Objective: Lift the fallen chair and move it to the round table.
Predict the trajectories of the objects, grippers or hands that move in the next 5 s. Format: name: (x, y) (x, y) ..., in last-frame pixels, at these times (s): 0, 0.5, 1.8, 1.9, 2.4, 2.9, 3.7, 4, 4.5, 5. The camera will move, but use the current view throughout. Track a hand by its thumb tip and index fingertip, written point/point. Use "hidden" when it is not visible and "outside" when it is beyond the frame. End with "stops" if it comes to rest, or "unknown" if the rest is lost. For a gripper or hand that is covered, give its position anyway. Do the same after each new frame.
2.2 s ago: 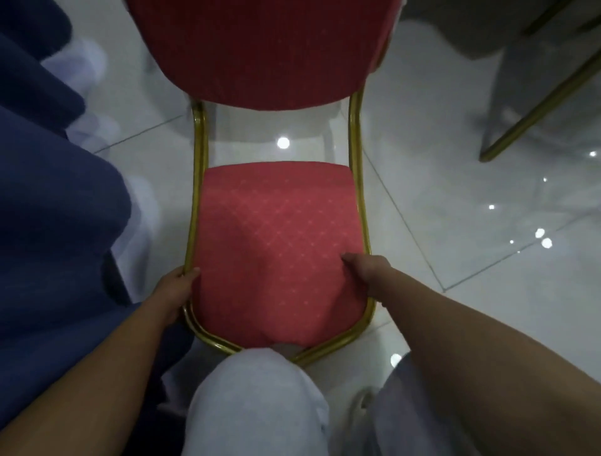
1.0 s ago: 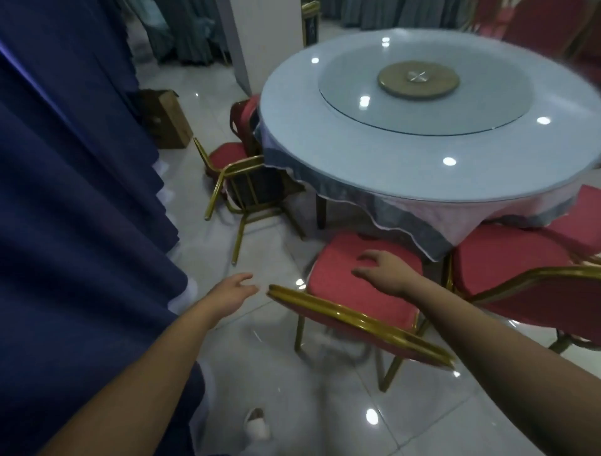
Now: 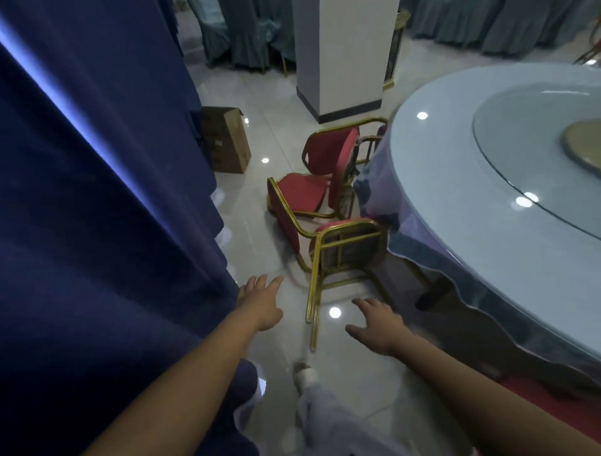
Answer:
red chair with gold frame: (324, 244) (324, 244) (324, 244) (324, 244) (324, 244) (311, 250) (311, 192) (315, 204) (333, 263) (367, 357)
left hand: (278, 307)/(280, 272) (239, 221)/(245, 200) (249, 127)/(261, 126) (253, 126)/(264, 127) (256, 156)/(267, 157) (269, 184)/(273, 187) (263, 97)/(268, 99) (260, 109)/(275, 107) (248, 158)/(261, 161) (262, 173)/(289, 176)
right hand: (346, 325)/(354, 297) (271, 211)/(282, 204) (275, 139)/(290, 142) (272, 140)/(288, 147) (259, 164)/(272, 171) (274, 193)/(275, 194) (269, 132)/(273, 128) (260, 150)/(264, 138) (270, 234)/(274, 240) (263, 172)/(283, 177)

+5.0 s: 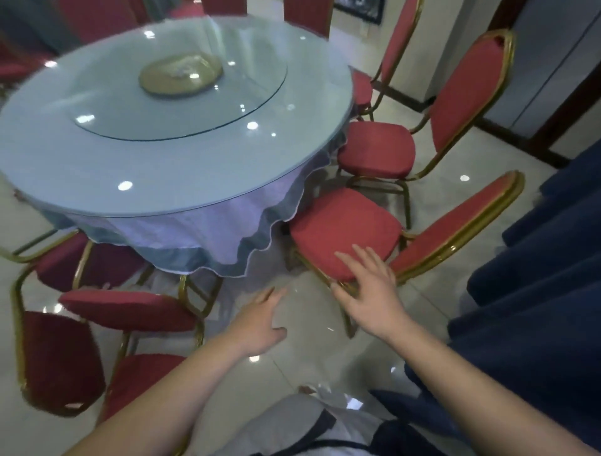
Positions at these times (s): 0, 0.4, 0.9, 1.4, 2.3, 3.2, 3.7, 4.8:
red chair with gold frame: (141, 338) (141, 338) (141, 338) (141, 338) (141, 338) (152, 353) (172, 364) (146, 350)
left hand: (287, 329)/(286, 283) (117, 447)/(84, 411) outside outside outside (83, 447)/(81, 442) (106, 424)/(104, 429) outside
right hand: (333, 284)/(337, 249) (203, 374)/(204, 331) outside/(75, 453) outside/(22, 454) outside (143, 447)/(168, 445) (164, 429)/(182, 431) outside

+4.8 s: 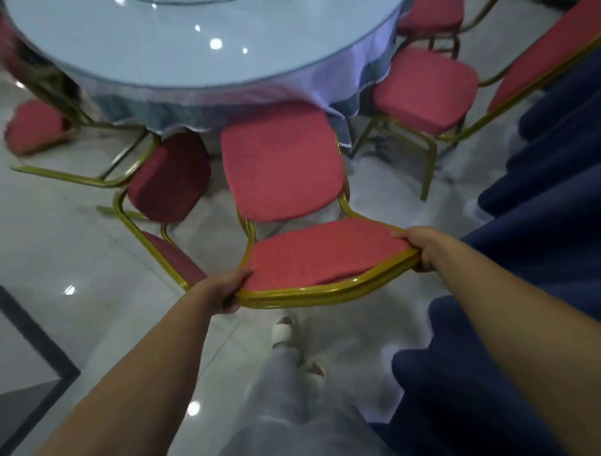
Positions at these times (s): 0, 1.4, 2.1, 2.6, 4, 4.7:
red chair with gold frame: (300, 216) (332, 184) stops
left hand: (253, 267)/(242, 284) (183, 402)/(144, 407) (35, 380)/(20, 366) outside (144, 265)/(154, 266) outside
right hand: (391, 240)/(399, 242) (246, 269)/(234, 246) (170, 267)/(184, 257) (129, 280)/(153, 269) (168, 299)/(177, 296) outside

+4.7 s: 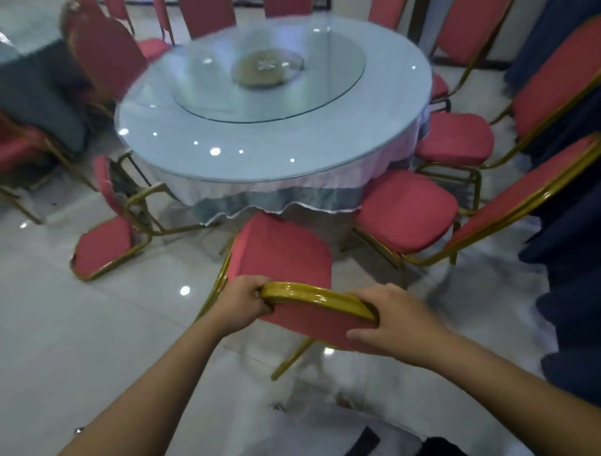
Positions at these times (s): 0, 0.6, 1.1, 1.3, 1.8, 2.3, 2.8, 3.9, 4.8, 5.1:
red chair with gold frame: (286, 277) (264, 259) (248, 254) (231, 252) stops
red chair with gold frame: (120, 226) (120, 226) (120, 226) (120, 226) (120, 226) (120, 226) (120, 226) (120, 226) (124, 225) (109, 219)
left hand: (265, 314)/(269, 306) (212, 278)/(214, 265) (122, 268)/(128, 253) (79, 266)/(83, 254) outside outside outside outside (89, 230)/(91, 232) (76, 225)/(75, 229)
right hand: (343, 329)/(340, 298) (277, 276)/(273, 275) (162, 268)/(176, 257) (69, 241)/(102, 234) (55, 217)/(74, 216) (0, 202)/(13, 204) outside outside (94, 263)/(96, 272) (79, 259)/(79, 265)

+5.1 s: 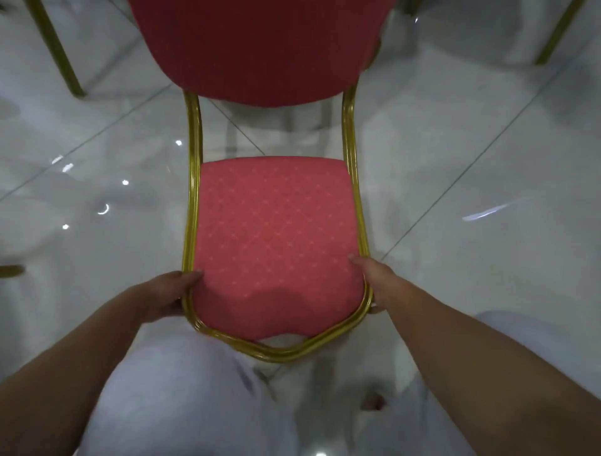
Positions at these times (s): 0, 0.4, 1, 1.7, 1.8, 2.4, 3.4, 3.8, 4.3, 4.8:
red chair with gold frame: (272, 141) (326, 26) hidden hidden outside outside hidden hidden outside outside
left hand: (202, 270)/(205, 284) (5, 327)/outside unknown
right hand: (344, 258)/(346, 272) outside unknown

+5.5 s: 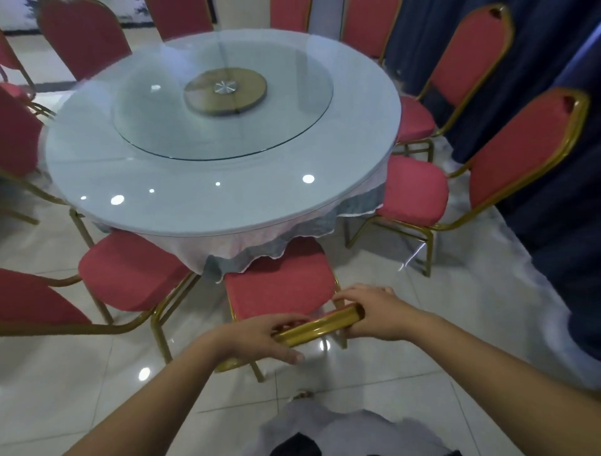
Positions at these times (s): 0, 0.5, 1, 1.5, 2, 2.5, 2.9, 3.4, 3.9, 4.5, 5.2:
red chair with gold frame: (441, 188) (441, 188) (441, 188) (441, 188) (468, 166) (460, 175) (467, 205) (419, 193) (418, 186) (336, 233) (336, 233)
red chair with gold frame: (285, 301) (298, 273) (298, 273) (298, 273) (298, 273) (298, 273) (298, 273) (298, 273) (298, 273) (298, 273) hidden
left hand: (307, 360)/(316, 319) (466, 267)/(462, 249) (564, 200)/(551, 174) (588, 131)/(566, 114) (577, 127)/(562, 103) (582, 140)/(570, 135) outside (532, 166)/(524, 158) (539, 138)/(506, 141) (536, 50)/(511, 44) (514, 28)/(493, 20)
right hand: (338, 333)/(332, 299) (501, 270)/(491, 248) outside outside (583, 105)/(568, 80) (568, 113)/(563, 109) (582, 137)/(577, 142) (527, 120)/(524, 125) (530, 116)/(505, 112) (541, 27)/(528, 21) (500, 11)/(485, 6)

